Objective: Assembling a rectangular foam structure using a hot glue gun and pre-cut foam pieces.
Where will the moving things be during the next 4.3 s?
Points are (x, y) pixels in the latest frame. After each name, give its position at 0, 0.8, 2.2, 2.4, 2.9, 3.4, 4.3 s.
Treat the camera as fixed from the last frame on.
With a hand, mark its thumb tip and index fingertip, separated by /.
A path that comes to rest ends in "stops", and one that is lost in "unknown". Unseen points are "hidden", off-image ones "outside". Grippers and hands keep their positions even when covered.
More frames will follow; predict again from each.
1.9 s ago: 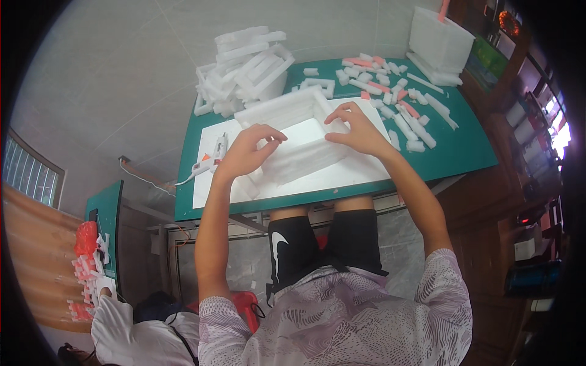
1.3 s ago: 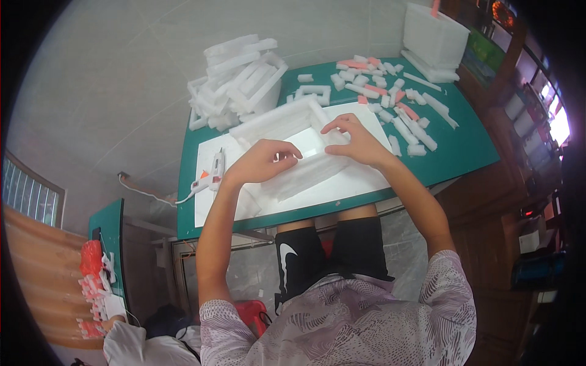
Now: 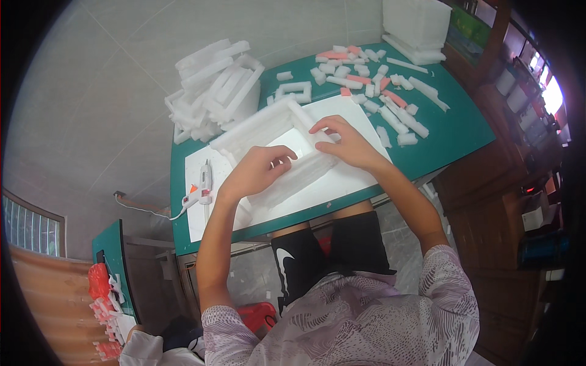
left hand: (288, 165)/(292, 160) (288, 167)/(292, 160) (283, 170)/(287, 163) (272, 173)/(276, 166) (224, 235)/(225, 231) (200, 244)/(201, 240) (218, 235)/(220, 231)
right hand: (319, 148)/(313, 133) (333, 161)/(331, 139) (418, 167)/(414, 168) (419, 163)/(415, 173) (400, 160)/(391, 163) (437, 111)/(421, 101) (372, 98)/(375, 88)

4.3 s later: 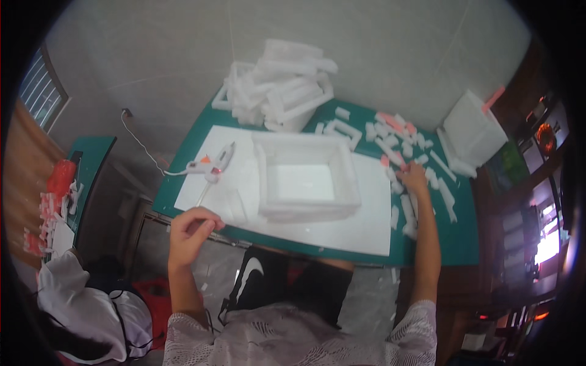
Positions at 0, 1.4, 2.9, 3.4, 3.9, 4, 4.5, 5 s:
long flat white foam strip: (443, 166) (443, 166) (436, 162) (440, 147) (372, 119) (334, 124) (274, 161) (263, 174)
left hand: (209, 224)/(213, 221) (196, 230)/(198, 228) (214, 236)/(216, 234) (223, 234)/(225, 231) (231, 237)/(234, 233) (225, 239)/(227, 234) (224, 234)/(228, 227) (236, 228)/(240, 222)
right hand: (396, 175)/(403, 168) (425, 185)/(427, 169) (440, 165)/(440, 156) (446, 147)/(444, 143) (382, 119)/(375, 113) (352, 126)/(343, 120) (307, 171)/(280, 164) (299, 189)/(273, 177)

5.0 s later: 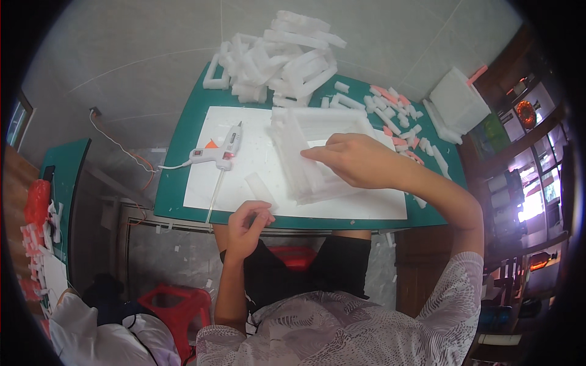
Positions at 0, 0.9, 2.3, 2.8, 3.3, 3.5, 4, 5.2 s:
white rectangular foam box frame: (322, 152) (322, 152) (322, 152) (325, 152) (329, 151) (341, 155) (350, 151) (350, 151)
long flat white foam strip: (299, 149) (296, 155) (388, 135) (386, 142) (392, 139) (396, 133) (405, 125) (457, 71)
left hand: (266, 213)/(269, 205) (304, 204)/(299, 187) (302, 190)/(308, 176) (296, 193)/(299, 170) (304, 200)/(289, 169) (321, 213)/(310, 180) (324, 206)/(310, 184) (197, 163)/(204, 147)
right hand: (339, 163)/(310, 152) (325, 173)/(300, 161) (384, 162)/(387, 136) (372, 176)/(382, 146) (384, 168)/(394, 141) (394, 154)/(400, 132) (404, 145)/(406, 127) (449, 110)/(457, 91)

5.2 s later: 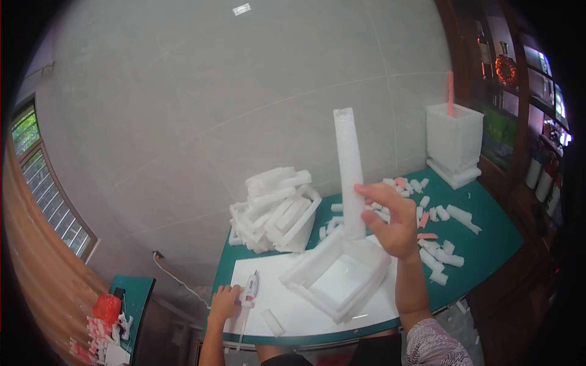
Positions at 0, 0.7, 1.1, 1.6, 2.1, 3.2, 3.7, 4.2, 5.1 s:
long flat white foam strip: (350, 172) (333, 171) (320, 198) (317, 211) (343, 184) (331, 210) (319, 222) (323, 222) (325, 224)
white hot glue gun: (250, 289) (219, 236) (222, 243) (245, 240) (246, 239) (276, 230) (267, 236) (281, 235) (284, 236)
left hand: (235, 303)/(238, 291) (226, 246)/(221, 240) (232, 241)/(224, 227) (252, 239)/(246, 225) (251, 234)/(246, 222) (264, 232)/(266, 218) (268, 238)/(264, 222) (270, 233)/(267, 221) (272, 237)/(271, 221)
right hand: (370, 212)/(359, 192) (359, 209)/(349, 195) (349, 222)/(342, 211) (338, 242)/(343, 216) (348, 215)/(334, 192) (328, 215)/(329, 209) (322, 229)/(319, 215) (319, 226)/(317, 209) (324, 224)/(320, 205)

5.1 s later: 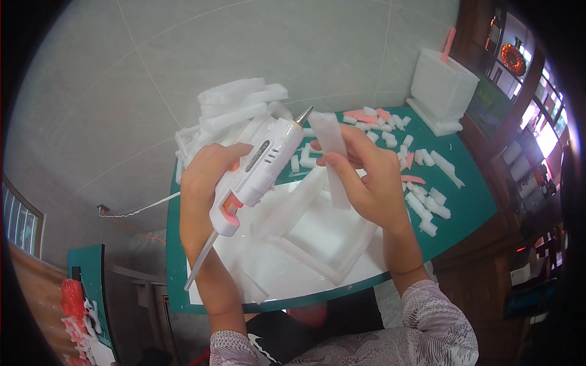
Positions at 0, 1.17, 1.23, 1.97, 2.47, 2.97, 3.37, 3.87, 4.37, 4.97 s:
left hand: (248, 176)/(247, 150) (251, 177)/(252, 151) (252, 178)/(253, 151) (261, 189)/(253, 154) (259, 186)/(250, 154) (261, 187)/(250, 154) (264, 191)/(250, 153) (258, 190)/(250, 152) stops

